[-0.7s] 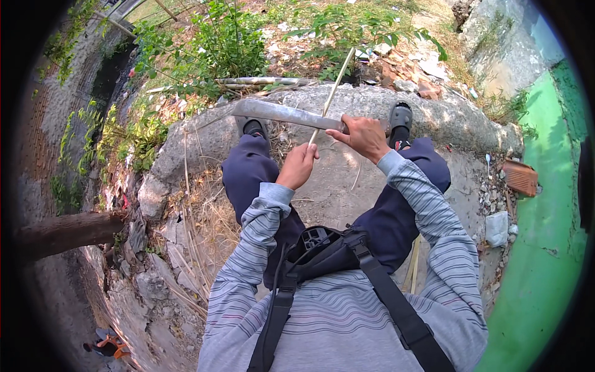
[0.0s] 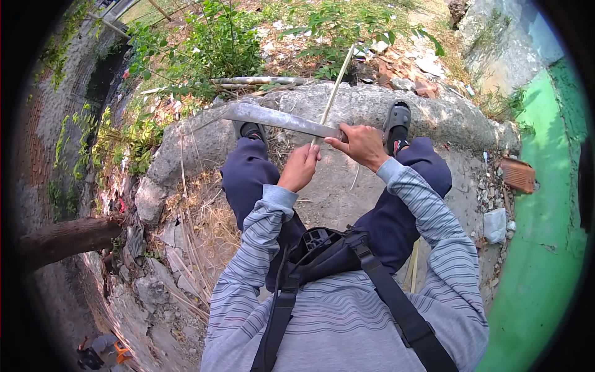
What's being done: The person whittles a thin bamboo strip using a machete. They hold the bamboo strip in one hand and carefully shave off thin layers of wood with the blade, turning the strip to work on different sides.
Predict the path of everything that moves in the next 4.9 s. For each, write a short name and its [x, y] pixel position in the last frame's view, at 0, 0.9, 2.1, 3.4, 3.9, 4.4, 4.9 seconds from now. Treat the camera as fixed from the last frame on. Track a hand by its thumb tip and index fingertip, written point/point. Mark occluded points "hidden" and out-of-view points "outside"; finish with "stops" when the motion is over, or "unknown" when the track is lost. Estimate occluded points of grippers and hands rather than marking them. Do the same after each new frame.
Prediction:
machete: [288, 121] [303, 94] [306, 90] [311, 88] [322, 53] [282, 129] [288, 114]
thin bamboo strip: [331, 99] [333, 100] [319, 119] [307, 145] [308, 127] [324, 104] [322, 105]
left hand: [316, 147]/[316, 159] [316, 149]/[314, 163] [301, 171]/[298, 184] [290, 202]/[288, 214] [292, 181]/[293, 194] [310, 152]/[311, 165] [309, 156]/[309, 170]
right hand: [329, 139]/[349, 135] [334, 123]/[353, 123] [340, 115]/[358, 114] [349, 106]/[365, 109] [355, 100]/[365, 109] [322, 149]/[339, 141] [327, 135]/[343, 133]

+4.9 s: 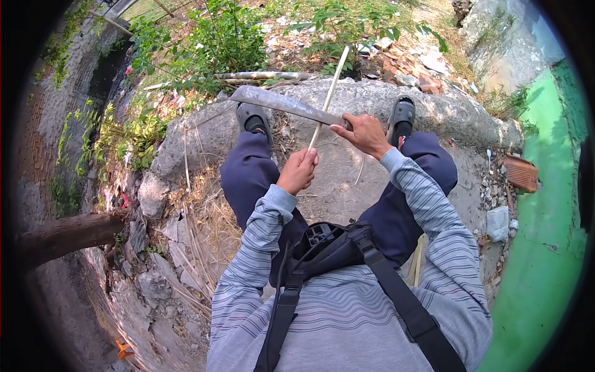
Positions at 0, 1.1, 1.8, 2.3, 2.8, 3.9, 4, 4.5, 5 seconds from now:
machete: [294, 107] [291, 113] [299, 101] [311, 87] [303, 101] [325, 65] [304, 93] [290, 120] [290, 117]
thin bamboo strip: [328, 99] [325, 106] [321, 120] [319, 128] [314, 136] [312, 113] [321, 101] [332, 102] [330, 105]
left hand: [315, 149]/[314, 163] [311, 158]/[311, 171] [309, 168]/[308, 181] [303, 180]/[303, 194] [302, 188]/[300, 202] [296, 169]/[302, 183] [306, 152]/[313, 166] [318, 150]/[317, 162] [316, 152]/[315, 164]
right hand: [333, 128]/[348, 126] [332, 130]/[348, 128] [340, 118]/[356, 120] [342, 115]/[358, 115] [340, 115]/[357, 118] [348, 113]/[359, 116] [342, 129]/[351, 124] [336, 140]/[343, 133] [334, 139]/[341, 132]

